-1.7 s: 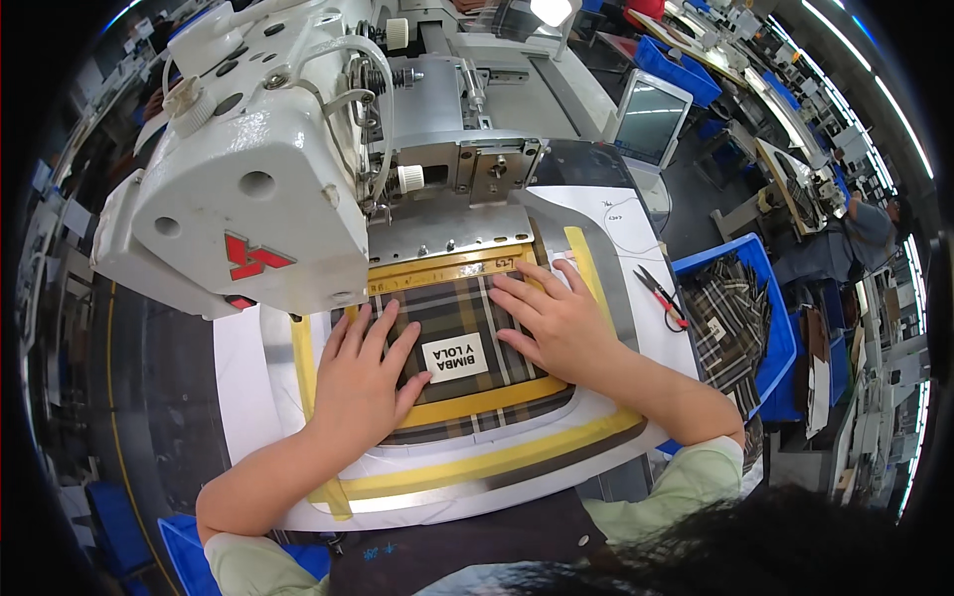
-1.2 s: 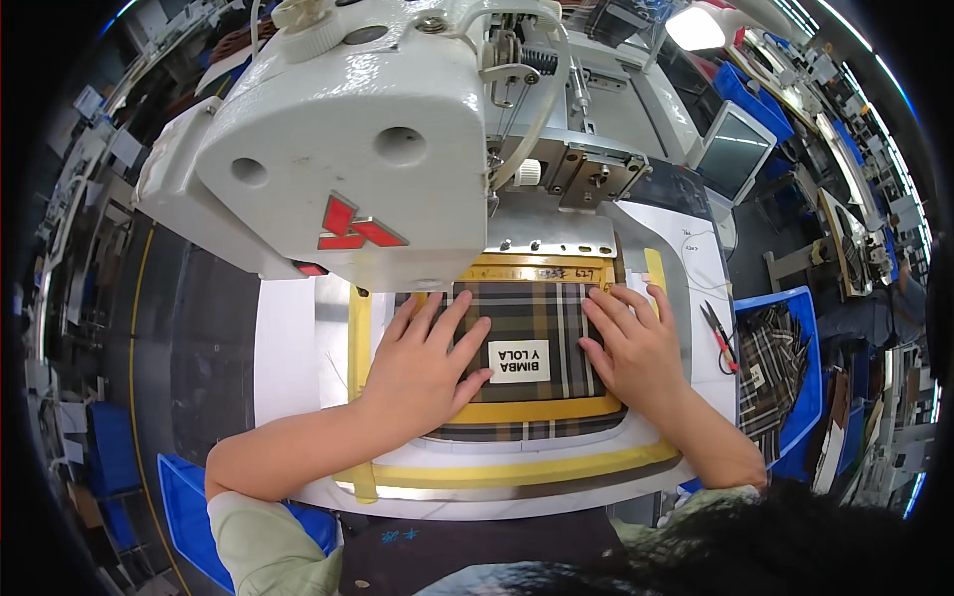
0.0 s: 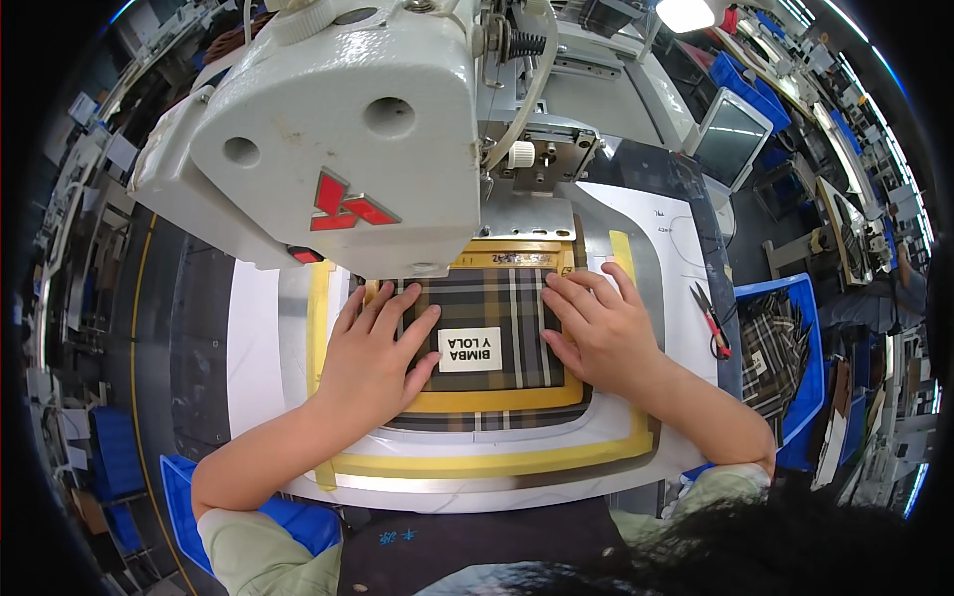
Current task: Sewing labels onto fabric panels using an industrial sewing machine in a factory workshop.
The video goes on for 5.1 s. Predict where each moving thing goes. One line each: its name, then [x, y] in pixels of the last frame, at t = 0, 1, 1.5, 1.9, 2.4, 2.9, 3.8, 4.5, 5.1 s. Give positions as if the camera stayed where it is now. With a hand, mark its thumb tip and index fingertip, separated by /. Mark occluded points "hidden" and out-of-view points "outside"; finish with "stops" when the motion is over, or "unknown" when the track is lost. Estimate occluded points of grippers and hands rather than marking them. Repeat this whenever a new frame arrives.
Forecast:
plaid fabric panel with BIMBA Y LOLA label: [474, 340] [469, 339] [478, 340] [457, 346] [446, 345] [437, 346] [425, 340] [405, 316] [405, 315]
left hand: [429, 355]/[431, 311] [495, 354]/[490, 304] [498, 349]/[495, 305] [509, 371]/[519, 319] [504, 376]/[503, 328] [501, 377]/[493, 330] [449, 421]/[470, 374] [438, 393]/[453, 337] [416, 342]/[376, 314]
right hand: [553, 332]/[550, 294] [531, 335]/[532, 300] [535, 333]/[528, 304] [553, 392]/[531, 373] [542, 398]/[527, 372] [531, 409]/[517, 393] [523, 415]/[505, 390] [500, 373]/[484, 350] [486, 318]/[478, 302]

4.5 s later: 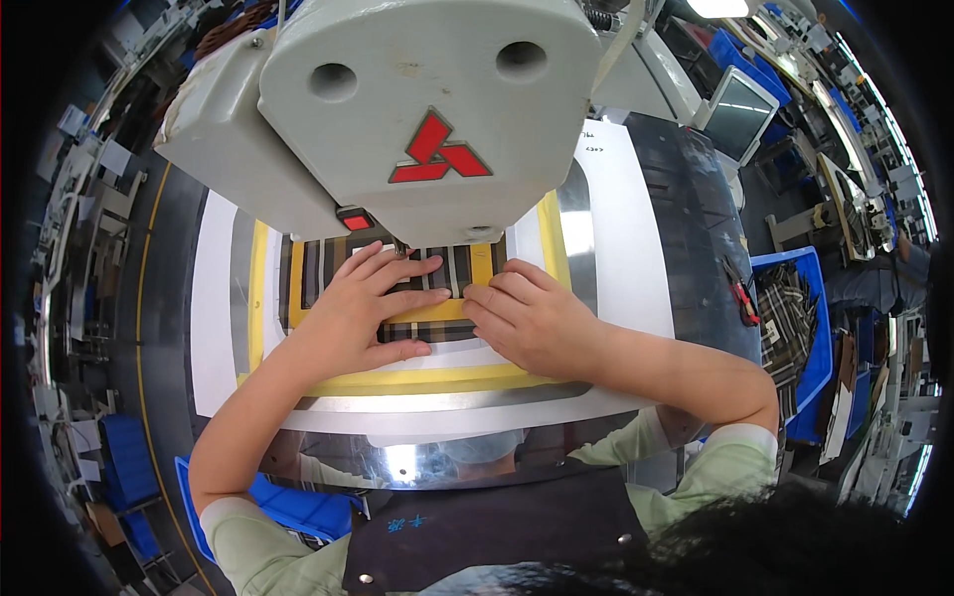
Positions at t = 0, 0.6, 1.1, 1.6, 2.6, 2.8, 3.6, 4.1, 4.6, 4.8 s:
plaid fabric panel with BIMBA Y LOLA label: [395, 274] [394, 274] [384, 269] [358, 260] [504, 214] [512, 220] [573, 325] [149, 465] [286, 543] [271, 561]
white rounded strip: [440, 440] [440, 440] [440, 440] [411, 400] [454, 424] [463, 420] [432, 441] [419, 450] [442, 436] [432, 421]
left hand: [428, 350]/[443, 295] [407, 301]/[369, 276] [396, 305]/[393, 261] [453, 455]/[480, 411] [469, 409]/[488, 390] [464, 399]/[480, 384] [535, 372]/[583, 347] [157, 520]/[139, 492] [277, 537]/[264, 534] [228, 455]/[211, 434]
right hand: [491, 331]/[475, 307] [477, 276]/[468, 259] [467, 284]/[457, 269] [478, 283]/[478, 239] [616, 259]/[615, 250] [632, 265]/[634, 261] [691, 420]/[694, 410] [535, 398]/[526, 391] [547, 371]/[536, 371] [553, 370]/[540, 369]

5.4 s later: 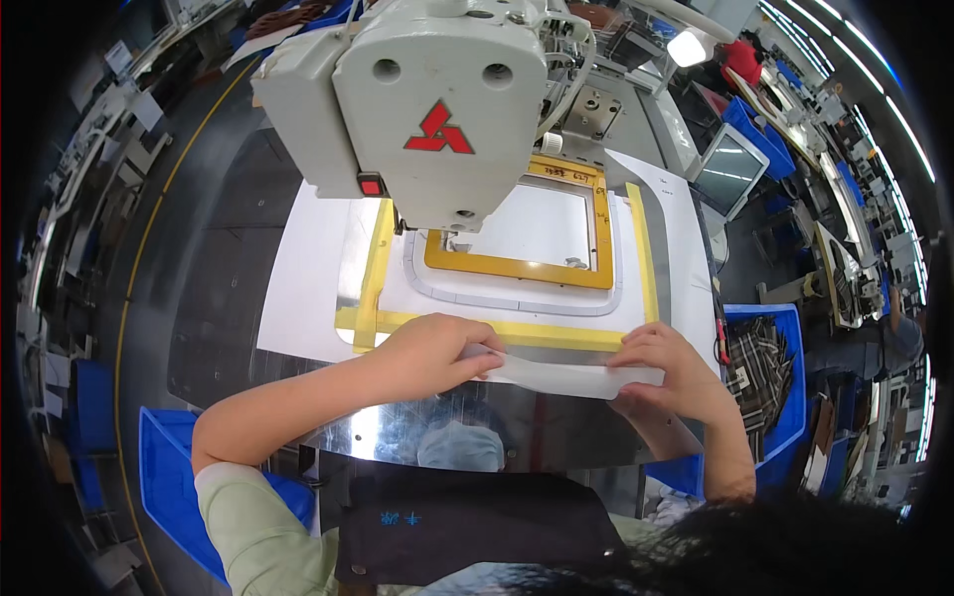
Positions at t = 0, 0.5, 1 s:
white rounded strip: [559, 377] [538, 320] [542, 308]
left hand: [501, 365]/[491, 361] [184, 409]/[195, 408] [299, 518]/[289, 519]
right hand: [622, 375]/[613, 357] [548, 325]/[549, 331] [558, 313]/[549, 317]

